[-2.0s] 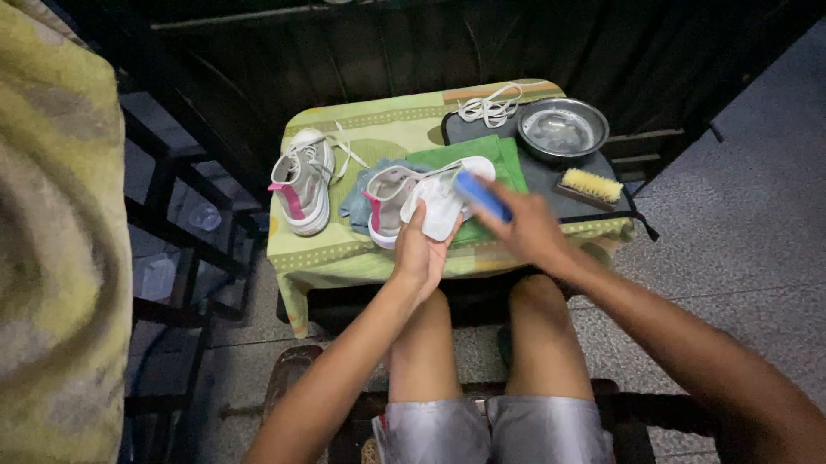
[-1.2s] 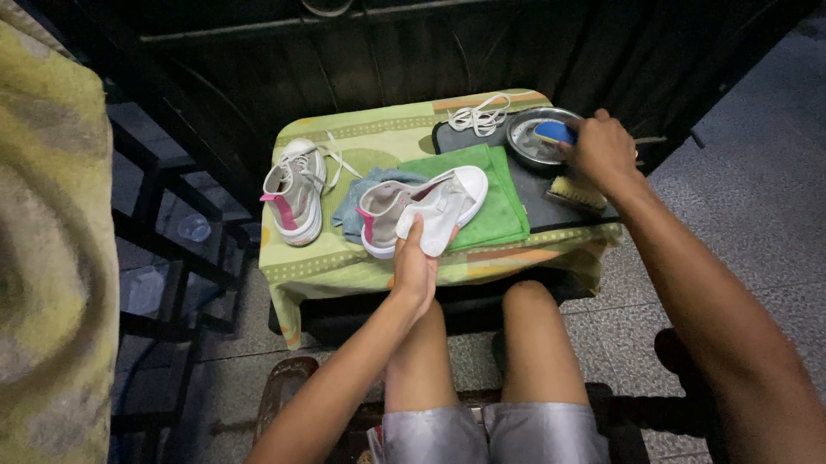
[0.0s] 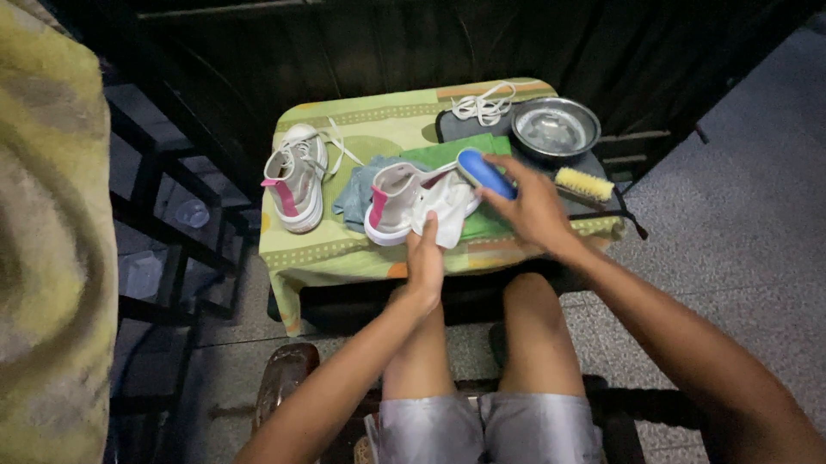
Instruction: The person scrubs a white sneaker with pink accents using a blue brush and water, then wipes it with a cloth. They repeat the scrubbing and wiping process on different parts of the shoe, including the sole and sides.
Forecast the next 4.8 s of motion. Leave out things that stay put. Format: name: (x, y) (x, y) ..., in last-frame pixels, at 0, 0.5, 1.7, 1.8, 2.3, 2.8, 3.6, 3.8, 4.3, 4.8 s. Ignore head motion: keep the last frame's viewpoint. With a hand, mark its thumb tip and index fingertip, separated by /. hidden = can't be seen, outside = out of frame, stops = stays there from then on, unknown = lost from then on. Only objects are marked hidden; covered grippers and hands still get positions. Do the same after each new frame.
unlaced white sneaker with pink accents: (421, 200) (419, 202) (425, 205) (423, 203) (431, 201) (418, 216) stops
blue scrub brush: (487, 175) (477, 189) (493, 177) (490, 185) (485, 182) (467, 206) (475, 215) (478, 209) (493, 193) (476, 202)
left hand: (428, 213)/(426, 211) (434, 208)/(436, 200) (435, 185)/(441, 186) (462, 173)/(453, 175) (457, 172)/(428, 175) (436, 208)/(431, 194) (430, 206)/(426, 197) (451, 206)/(439, 195) (448, 202)/(440, 207) (427, 193)/(423, 196)
right hand: (482, 193)/(481, 155) (473, 208)/(469, 169) (491, 188)/(488, 156) (485, 195)/(482, 164) (482, 195)/(484, 157) (461, 224)/(458, 177) (466, 231)/(469, 191) (470, 223)/(474, 184) (485, 208)/(494, 169) (469, 221)/(471, 176)

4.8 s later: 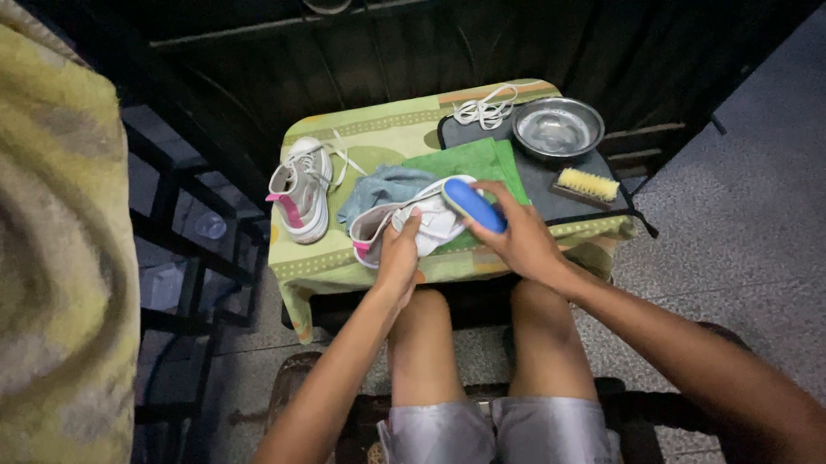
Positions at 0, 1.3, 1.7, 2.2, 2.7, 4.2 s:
blue scrub brush: (474, 206) (466, 206) (464, 205) (466, 202) (491, 147) (471, 148)
light blue cloth: (381, 192) (381, 192) (381, 192) (381, 192) (381, 192) (482, 196)
left hand: (425, 199)/(423, 201) (441, 230)/(437, 202) (439, 232)/(434, 206) (436, 229)/(431, 202) (427, 228)/(419, 203) (402, 185)/(425, 177)
right hand: (467, 224)/(468, 180) (460, 227)/(468, 189) (459, 221)/(459, 181) (463, 219)/(465, 182) (497, 166)/(489, 130) (463, 216)/(460, 193)

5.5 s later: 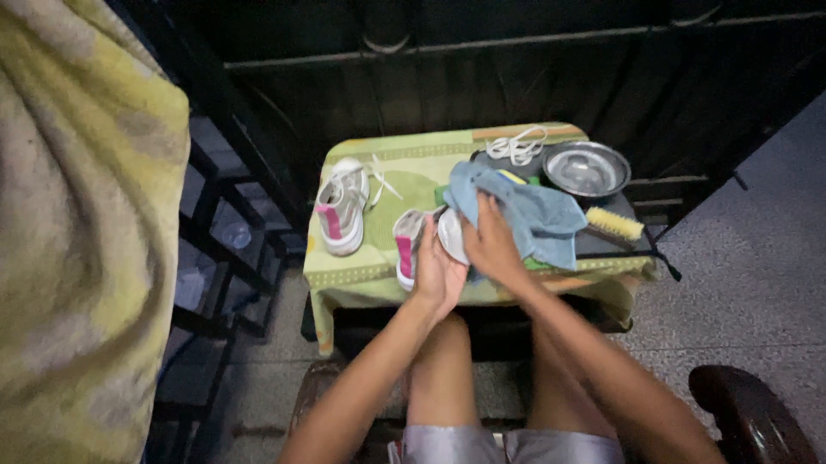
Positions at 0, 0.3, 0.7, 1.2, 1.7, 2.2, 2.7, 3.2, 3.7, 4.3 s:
unlaced white sneaker with pink accents: (444, 242) (437, 242) (433, 242) (437, 245) (444, 241) (441, 242) (439, 243) (435, 241) (440, 244) (428, 236)
light blue cloth: (519, 217) (511, 223) (509, 221) (508, 225) (515, 220) (507, 233) (511, 230) (508, 229) (509, 237) (504, 230)
right hand: (467, 221)/(468, 205) (470, 261)/(459, 246) (462, 257)/(454, 239) (482, 249)/(475, 235) (467, 230)/(465, 203) (497, 222)/(497, 195) (478, 258)/(470, 236) (445, 229)/(449, 199) (484, 298)/(472, 273) (449, 255)/(443, 224)

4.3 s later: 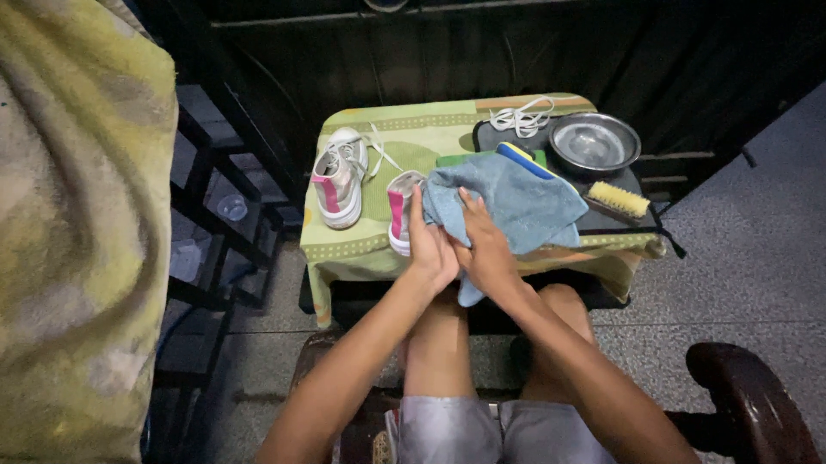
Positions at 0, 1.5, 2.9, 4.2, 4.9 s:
left hand: (418, 180)/(458, 179) (438, 194)/(453, 189) (423, 184)/(454, 178) (416, 179)/(457, 175) (418, 179)/(452, 172)
right hand: (450, 231)/(445, 199) (474, 194)/(471, 160) (448, 224)/(439, 191) (439, 198)/(454, 168) (465, 204)/(465, 183)

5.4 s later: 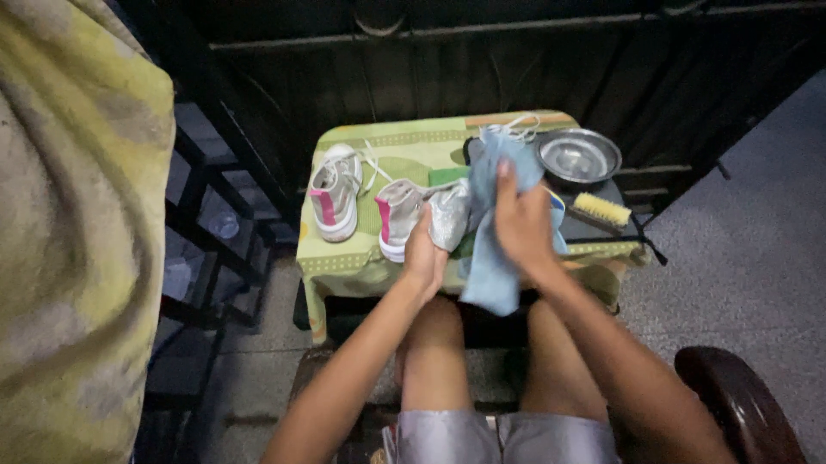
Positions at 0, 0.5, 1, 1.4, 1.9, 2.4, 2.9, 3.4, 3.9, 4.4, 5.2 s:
unlaced white sneaker with pink accents: (427, 217) (441, 220) (442, 225) (446, 225) (443, 224) (450, 228) (452, 225) (445, 227) (494, 213) (474, 228) (479, 231)
blue scrub brush: (554, 198) (554, 198) (529, 183) (517, 175) (574, 135) (559, 150) (618, 140) (624, 141) (632, 135) (535, 210) (524, 222)
light blue cloth: (506, 219) (438, 47) (433, 171) (443, 168) stops
left hand: (424, 206)/(445, 202) (431, 213)/(446, 215) (430, 217)/(440, 232) (463, 188)/(451, 162) (458, 182)/(466, 134) (464, 191)/(455, 166) (419, 222)/(409, 195) (407, 226)/(391, 232) (453, 202)/(441, 214) (455, 217)/(452, 223) (455, 230)/(453, 236)
right hand: (506, 174)/(492, 197) (452, 11)/outside (430, 155)/(434, 157) (526, 197)/(520, 168) (496, 172)/(515, 158) (519, 184)/(531, 168) (588, 160)/(601, 140) (603, 156)/(612, 140) (603, 156)/(616, 124) (507, 219)/(505, 189) (511, 230)/(495, 206)

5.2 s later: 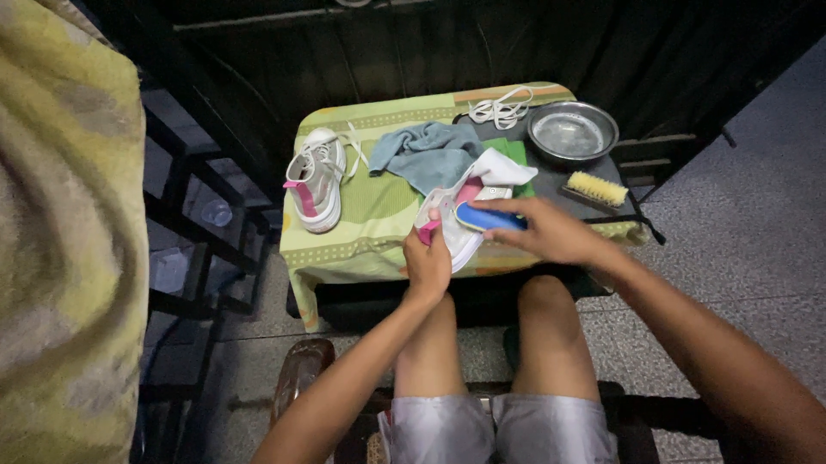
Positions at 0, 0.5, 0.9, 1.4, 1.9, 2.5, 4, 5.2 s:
unlaced white sneaker with pink accents: (465, 215) (461, 213) (462, 206) (459, 203) (456, 205) (462, 199) (470, 199) (470, 195)
blue scrub brush: (492, 219) (498, 206) (506, 170) (507, 175) (521, 177) (459, 227) (461, 224) (466, 209)
left hand: (438, 217)/(438, 222) (431, 211)/(440, 232) (435, 193)/(436, 223) (443, 190)/(438, 190) (433, 193)/(434, 195) (428, 190)/(435, 200) (442, 189)/(451, 186) (428, 185)/(436, 186)
right hand: (494, 216)/(477, 190) (501, 211)/(483, 183) (500, 190)/(481, 160) (493, 193)/(477, 163) (513, 197)/(497, 164) (460, 232)/(451, 199) (460, 246)/(445, 222) (461, 214)/(458, 180)

